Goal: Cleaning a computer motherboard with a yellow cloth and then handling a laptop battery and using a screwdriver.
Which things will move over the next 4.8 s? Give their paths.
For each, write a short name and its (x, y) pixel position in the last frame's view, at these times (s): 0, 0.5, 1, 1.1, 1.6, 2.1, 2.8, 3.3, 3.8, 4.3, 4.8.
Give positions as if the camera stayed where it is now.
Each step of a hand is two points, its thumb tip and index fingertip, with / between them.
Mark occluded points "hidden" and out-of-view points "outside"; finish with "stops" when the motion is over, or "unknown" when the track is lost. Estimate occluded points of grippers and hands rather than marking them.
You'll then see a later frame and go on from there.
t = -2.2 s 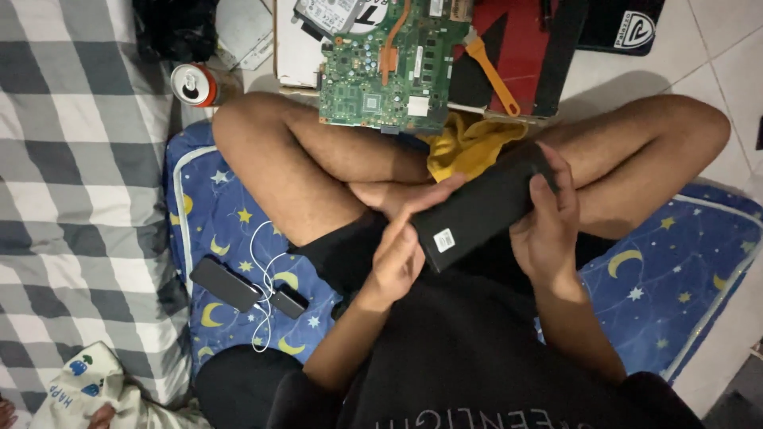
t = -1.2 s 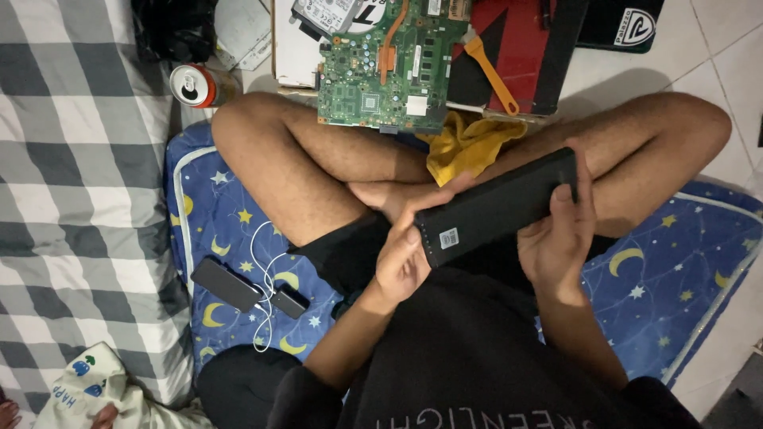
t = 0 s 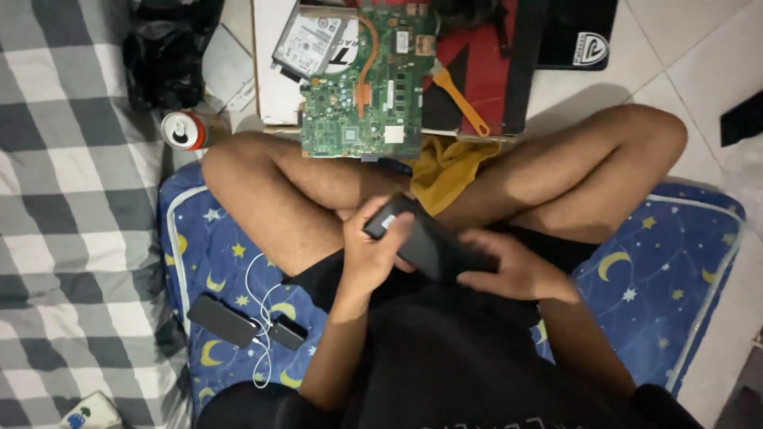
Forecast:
black laptop battery: (427, 242) (589, 142) (435, 206) (414, 211) (96, 35) outside (177, 15) (202, 12) (213, 16) (227, 22) (238, 24)
left hand: (409, 213)/(406, 198) (428, 210)/(432, 189) (438, 210)/(436, 193) (421, 210)/(408, 205) (140, 36)/(114, 31) (229, 4)/outside (211, 17)/(191, 16) (236, 24)/(214, 32) (245, 27)/(222, 21) (253, 31)/(238, 15) (260, 47)/(242, 18)
right hand: (459, 280)/(454, 239) (537, 165)/(540, 171) (462, 213)/(450, 186) (486, 217)/(472, 188) (631, 197)/(630, 207) (640, 188)/(631, 193) (638, 173)/(653, 178) (637, 170)/(652, 176) (636, 171)/(636, 191) (632, 171)/(632, 189) (634, 171)/(635, 202)

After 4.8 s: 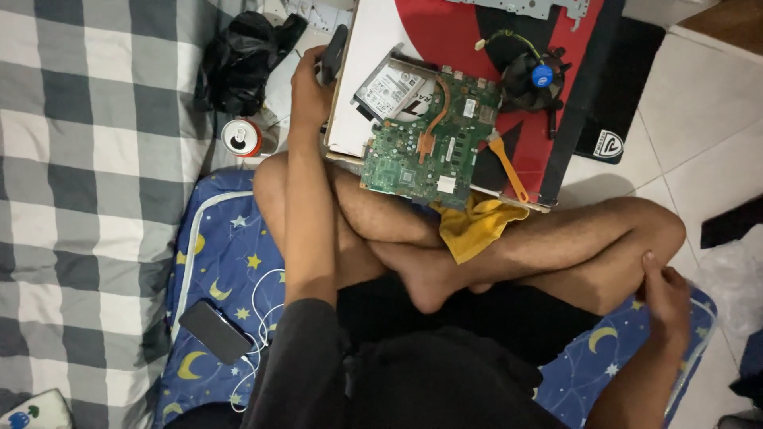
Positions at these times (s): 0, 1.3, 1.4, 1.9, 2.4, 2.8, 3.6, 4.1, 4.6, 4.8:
orange cleaning brush: (508, 168) (508, 168) (508, 168) (508, 168) (508, 168) (508, 168) (508, 168) (508, 157) stops
left hand: (338, 75)/(331, 48) (305, 103)/(311, 92) (307, 102)/(313, 91) (315, 99)/(320, 91) (314, 96)/(320, 90) (313, 100)/(319, 90) (357, 197)/(349, 194) (414, 182)/(412, 193) (427, 184)/(419, 208) (433, 187)/(428, 190)
right hand: (648, 253)/(644, 281) (652, 249)/(654, 268) (650, 248)/(652, 269) (650, 250)/(656, 271) (654, 249)/(667, 264) (655, 252)/(664, 267) (526, 193)/(541, 182) (519, 185)/(527, 177) (524, 183)/(530, 178) (528, 176)/(529, 171)

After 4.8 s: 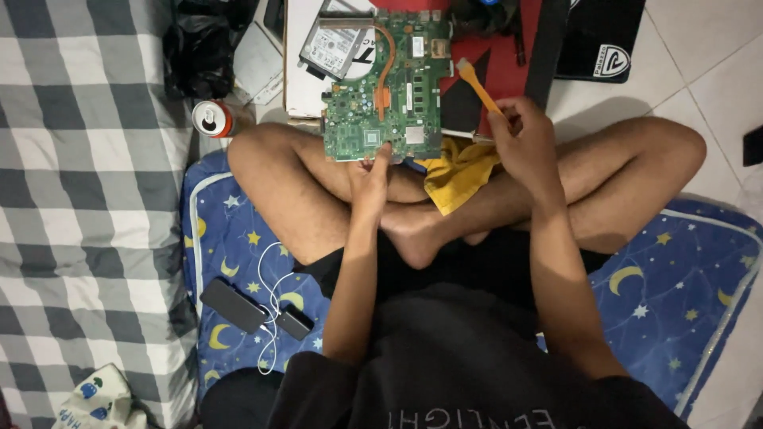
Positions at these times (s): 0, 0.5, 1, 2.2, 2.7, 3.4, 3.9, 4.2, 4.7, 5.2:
green motherboard: (384, 98) (383, 110) (418, 119) (409, 108) stops
orange cleaning brush: (482, 92) (493, 61) (505, 91) (487, 118) (454, 113) (450, 107) (443, 114) (443, 132) (444, 107) (446, 121)
left hand: (390, 139)/(385, 143) (386, 164)/(373, 162) (411, 169)/(407, 172) (409, 160)/(394, 180) (409, 159)/(400, 162) (417, 152)/(411, 155) (416, 150)/(414, 160) (411, 148)/(414, 150) (408, 147)/(415, 147) (407, 142)/(412, 137)
right hand: (491, 111)/(495, 106) (502, 81)/(499, 78) (510, 101)/(511, 98) (489, 106)/(485, 107) (454, 101)/(444, 108) (450, 105)/(436, 111) (437, 119)/(424, 121) (433, 121)/(421, 129) (434, 110)/(426, 111) (437, 108)/(428, 132)

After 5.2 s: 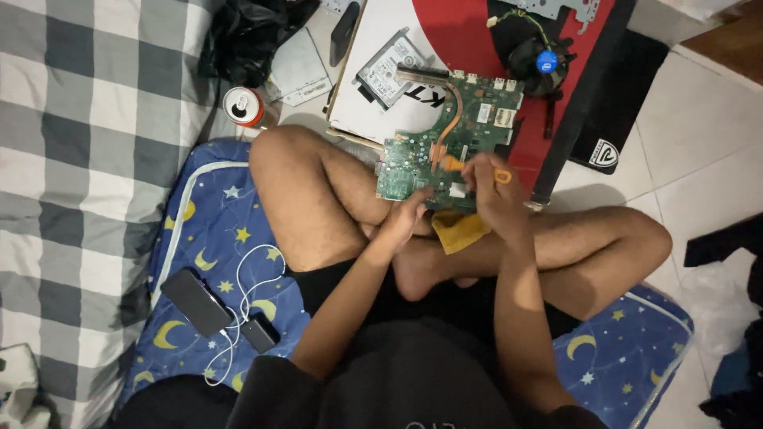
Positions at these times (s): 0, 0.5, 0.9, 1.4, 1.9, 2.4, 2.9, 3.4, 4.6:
green motherboard: (444, 147) (442, 146) (444, 146) (435, 145) (419, 160) (430, 150) (469, 160) (484, 174) (428, 137)
orange cleaning brush: (475, 169) (472, 158) (470, 169) (474, 162) (471, 162) (488, 149) (498, 151) (505, 160) (495, 122)
left hand: (441, 179)/(440, 175) (443, 182)/(436, 173) (447, 181)/(441, 171) (419, 185)/(417, 204) (404, 193)/(399, 199) (421, 182)/(408, 187) (477, 185)/(447, 195) (485, 201)/(472, 211) (414, 121)/(421, 110)
right hand: (481, 157)/(464, 176) (477, 150)/(462, 172) (474, 153)/(464, 178) (478, 143)/(468, 167) (468, 147)/(465, 166) (488, 139)/(475, 157) (501, 124)/(486, 154) (501, 133)/(491, 164) (492, 125)/(474, 128)

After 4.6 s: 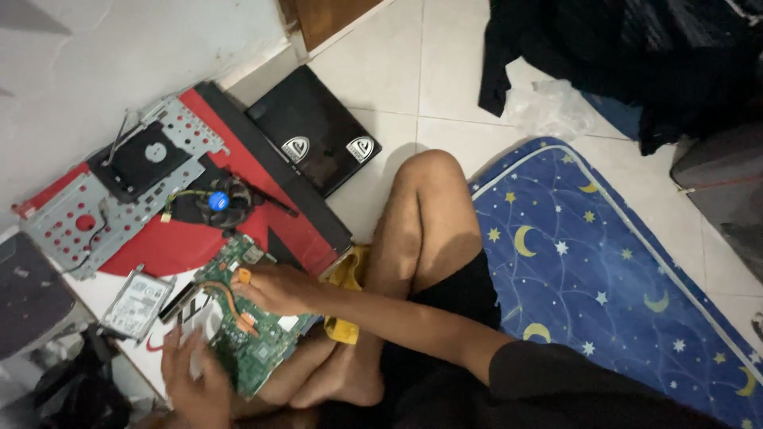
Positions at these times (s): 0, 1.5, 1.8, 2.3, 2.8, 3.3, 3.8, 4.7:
orange cleaning brush: (242, 278) (238, 298) (238, 296) (234, 287) (229, 281) (224, 281) (231, 287) (235, 290)
left hand: (200, 345)/(197, 333) (200, 331)/(178, 320) (202, 329)/(173, 319) (226, 324)/(181, 315) stops
right hand: (237, 289)/(240, 293) (225, 301)/(237, 307) (225, 300)/(233, 306) (223, 292)/(228, 296) (219, 283)/(224, 290) (213, 287)/(219, 290) (216, 295)/(226, 300) (223, 299)/(230, 304)

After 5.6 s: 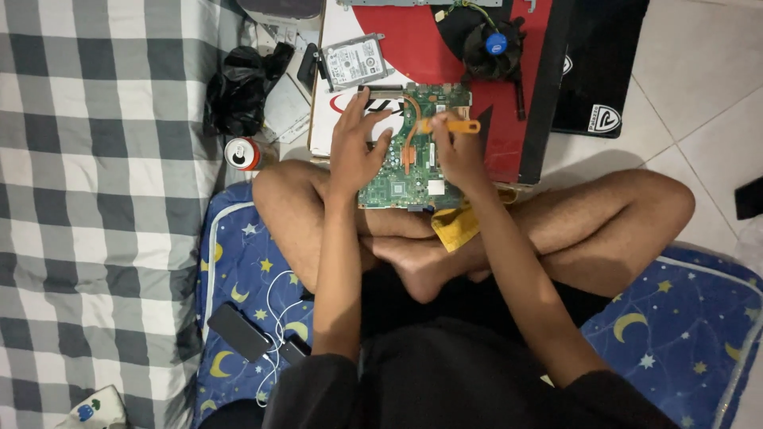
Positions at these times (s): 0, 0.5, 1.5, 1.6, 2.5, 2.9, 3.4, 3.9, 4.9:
orange cleaning brush: (448, 126) (439, 137) (446, 129) (444, 132) (446, 128) (443, 140) (446, 128) (442, 141) (450, 130)

